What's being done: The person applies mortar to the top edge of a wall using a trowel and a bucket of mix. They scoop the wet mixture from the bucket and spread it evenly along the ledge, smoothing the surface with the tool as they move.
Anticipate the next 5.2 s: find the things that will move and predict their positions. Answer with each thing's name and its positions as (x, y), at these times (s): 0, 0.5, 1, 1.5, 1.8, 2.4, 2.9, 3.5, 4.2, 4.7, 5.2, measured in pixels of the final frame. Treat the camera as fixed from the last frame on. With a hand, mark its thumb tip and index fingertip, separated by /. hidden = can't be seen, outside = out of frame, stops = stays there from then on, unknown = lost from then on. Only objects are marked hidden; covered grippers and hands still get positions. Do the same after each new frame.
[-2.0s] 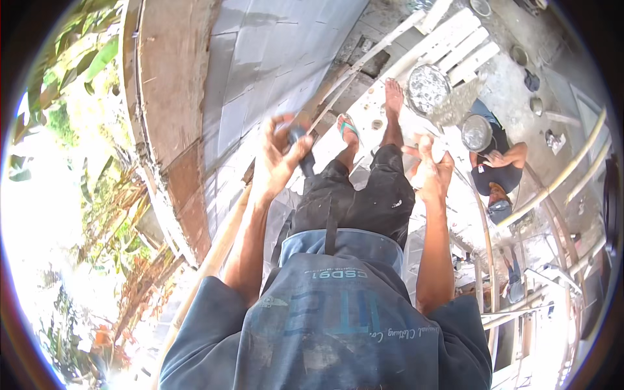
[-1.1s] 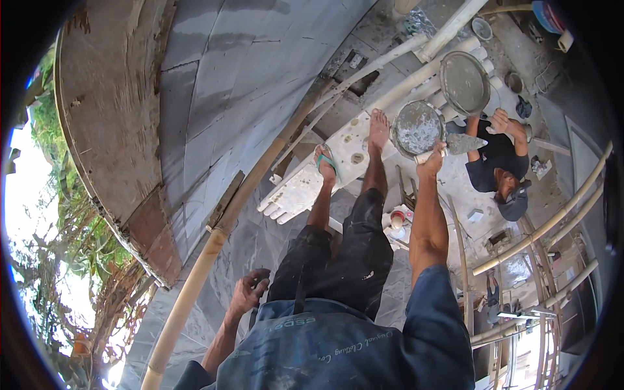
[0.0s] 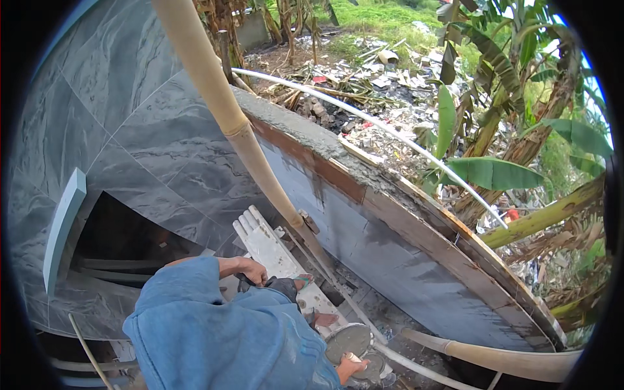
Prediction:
pointed trowel with white handle: (365, 367) hidden hidden hidden hidden (377, 350) (364, 353) (362, 362) (401, 314) (470, 228) (481, 188)
white mortar bucket: (348, 344) (372, 327) (368, 325) (363, 328) (363, 328) (357, 333) (351, 337) (349, 345) (352, 306) (370, 276) (436, 253)
left hand: (260, 288)/(261, 288) (285, 293)/(298, 285) (290, 292)/(292, 289) (291, 286)/(292, 278) (284, 292)/(290, 278) (263, 291)/(276, 276) (265, 286)/(275, 283) (267, 284)/(271, 281) (343, 280)/(343, 281) (388, 258)/(401, 269) (413, 248)/(439, 248)
right hand: (371, 362)/(360, 354) (393, 331)/(378, 330) (393, 333)/(379, 334) (393, 337)/(379, 339) (393, 337)/(380, 339) (379, 344)/(370, 346) (368, 344)/(357, 345) (368, 353)/(359, 356) (379, 324)/(373, 338) (451, 262)/(454, 277) (477, 221)/(486, 236)

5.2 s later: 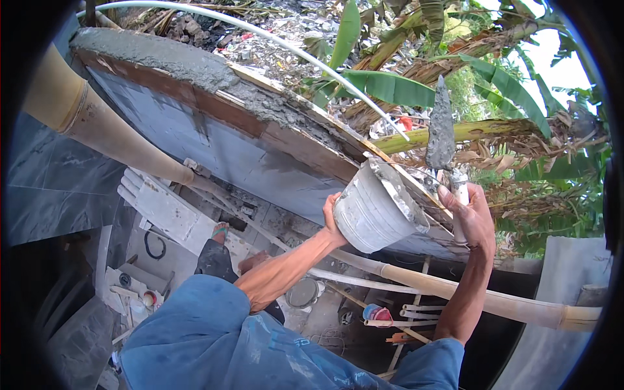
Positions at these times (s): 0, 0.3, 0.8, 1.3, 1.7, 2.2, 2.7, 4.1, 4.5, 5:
pointed trowel with white handle: (445, 151) (467, 144) (465, 115) (453, 80) (418, 41) (368, 18) (447, 84) (389, 185) (297, 172) (411, 170)
white mortar bucket: (378, 207) (406, 194) (403, 175) (371, 135) (320, 99) (263, 66) (352, 110) (322, 223) (297, 229) (240, 215)
left hand: (341, 191)/(370, 190) (365, 190)/(393, 186) (353, 177)/(375, 174) (355, 149)/(331, 157) (308, 110)/(275, 124) (248, 64)/(213, 82) (355, 124)/(304, 118) (309, 247)/(292, 207) (271, 227)/(253, 207) (224, 229)/(208, 211)
right hand: (440, 189)/(445, 202) (449, 184)/(466, 188) (447, 157)/(459, 160) (425, 107)/(431, 109) (381, 64)/(392, 75) (327, 39)/(332, 41) (408, 95)/(413, 98) (355, 206)/(343, 216) (274, 204)/(271, 207) (403, 191)/(407, 187)

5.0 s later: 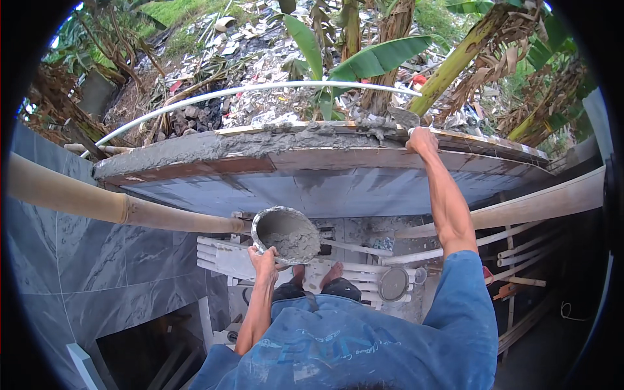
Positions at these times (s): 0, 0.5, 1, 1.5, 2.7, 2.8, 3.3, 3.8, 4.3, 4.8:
pointed trowel with white handle: (407, 121) (375, 134) (343, 221) (313, 255) (391, 138) (391, 130) (344, 200) (358, 204) (363, 218) (349, 227)
white mortar bucket: (286, 236) (284, 236) (309, 231) (306, 240) (304, 218) (310, 218) (335, 213) (337, 219) (330, 210) (326, 221)
left hand: (276, 252)/(259, 244) (274, 249)/(264, 243) (291, 244)/(290, 227) (284, 255)/(289, 239) (287, 238)/(281, 223) (293, 237)/(288, 220) (312, 236)/(316, 216) (313, 237)/(319, 218) (308, 233)/(311, 214) (308, 243)/(312, 220)
right hand: (411, 144)/(415, 138) (384, 166)/(390, 155) (359, 237)/(360, 234) (329, 266)/(331, 264) (404, 153)/(404, 142) (405, 157)/(406, 146) (356, 219)/(358, 212) (364, 224)/(367, 219) (379, 247)/(376, 240) (368, 235)/(369, 230)

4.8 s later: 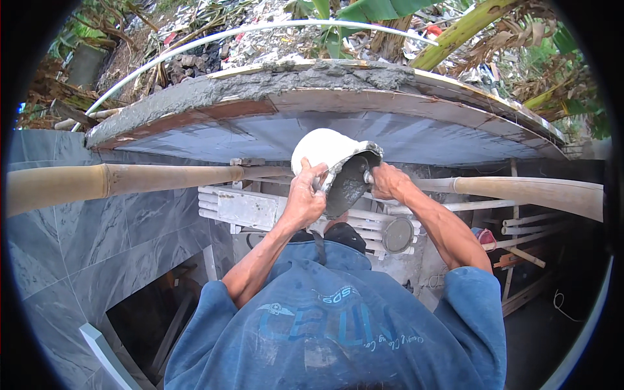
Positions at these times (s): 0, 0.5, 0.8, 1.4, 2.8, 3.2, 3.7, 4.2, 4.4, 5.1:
pointed trowel with white handle: (359, 175) (323, 191) (316, 170) (316, 67) (347, 173) (318, 181) (290, 138) (266, 69) (286, 65) (337, 138)
white mortar bucket: (335, 170) (324, 173) (304, 159) (282, 165) (327, 168) (315, 162) (278, 157) (268, 159) (272, 155) (323, 144)
left hand: (314, 193)/(320, 167) (290, 203)/(292, 170) (284, 193)/(278, 170) (273, 193)/(265, 173) (297, 186)/(305, 162) (282, 192)/(279, 154) (265, 192)/(254, 182) (259, 188)/(250, 175) (262, 181)/(253, 166) (287, 169)/(290, 146)
right hand: (379, 186)/(381, 181) (345, 211)/(346, 207) (357, 192)/(358, 192) (342, 84)/(340, 74) (367, 181)/(372, 178) (334, 200)/(340, 200) (326, 150)/(323, 155) (290, 84)/(283, 73) (312, 91)/(309, 78) (348, 157)/(352, 149)

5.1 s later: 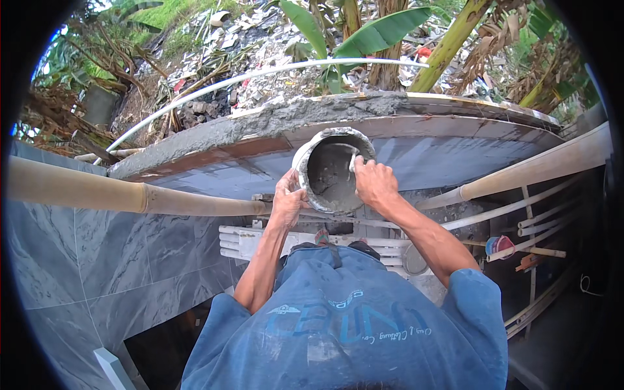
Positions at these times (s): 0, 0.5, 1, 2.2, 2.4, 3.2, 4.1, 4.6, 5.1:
pointed trowel with white handle: (346, 164) (361, 186) (361, 162) (330, 191) (325, 187) (377, 103) (412, 278) (322, 327) (377, 337)
white mortar bucket: (334, 170) (347, 166) (348, 167) (326, 173) (321, 169) (309, 183) (375, 202) (401, 256) (457, 281)
left hand: (305, 194)/(306, 174) (318, 196)/(318, 176) (325, 193)/(323, 167) (303, 205)/(288, 175) (300, 203)/(288, 179) (290, 210)/(282, 199) (353, 195)/(351, 191) (395, 252)/(401, 248) (454, 276)/(460, 267)
right hand: (357, 179)/(360, 172) (377, 206)/(381, 196) (374, 188)/(380, 184) (348, 197)/(351, 204) (351, 191)/(353, 197) (395, 127)/(392, 112) (392, 288)/(390, 289) (317, 325)/(311, 323) (369, 335)/(365, 333)

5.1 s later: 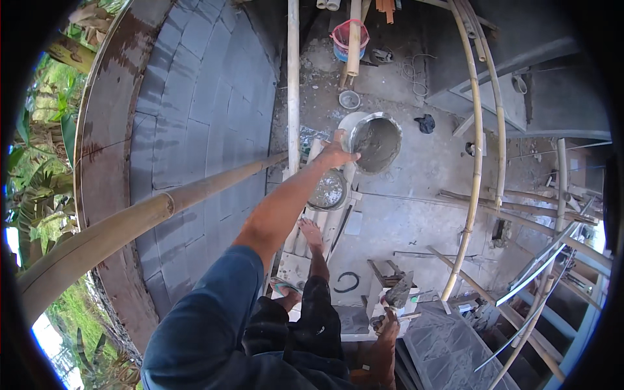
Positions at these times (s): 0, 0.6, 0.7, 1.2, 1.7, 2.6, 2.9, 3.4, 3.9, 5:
pointed trowel with white handle: (398, 294) (375, 287) (377, 273) (371, 190) (335, 183) (169, 337) hidden hidden hidden hidden
white mortar bucket: (371, 141) (343, 94) (343, 94) (343, 94) hidden hidden hidden hidden hidden hidden
white mortar bucket: (325, 188) (325, 188) (325, 188) (325, 188) (320, 186) (201, 387) (163, 388) (92, 329) (71, 277) (90, 323)
left hand: (354, 161)/(344, 142) (250, 317)/(240, 317) (245, 333)/(241, 340) (260, 379)/(261, 385) (274, 386)/(276, 389) (216, 319)/(224, 308) (157, 313)/(160, 289) (121, 294)/(100, 273) (106, 269)/(82, 243) (122, 351)/(119, 315)
right hand: (386, 310)/(384, 309) (364, 300)/(365, 302) (365, 289)/(366, 290) (356, 202)/(355, 203) (338, 179)/(338, 179) (197, 355)/(212, 359) outside unknown

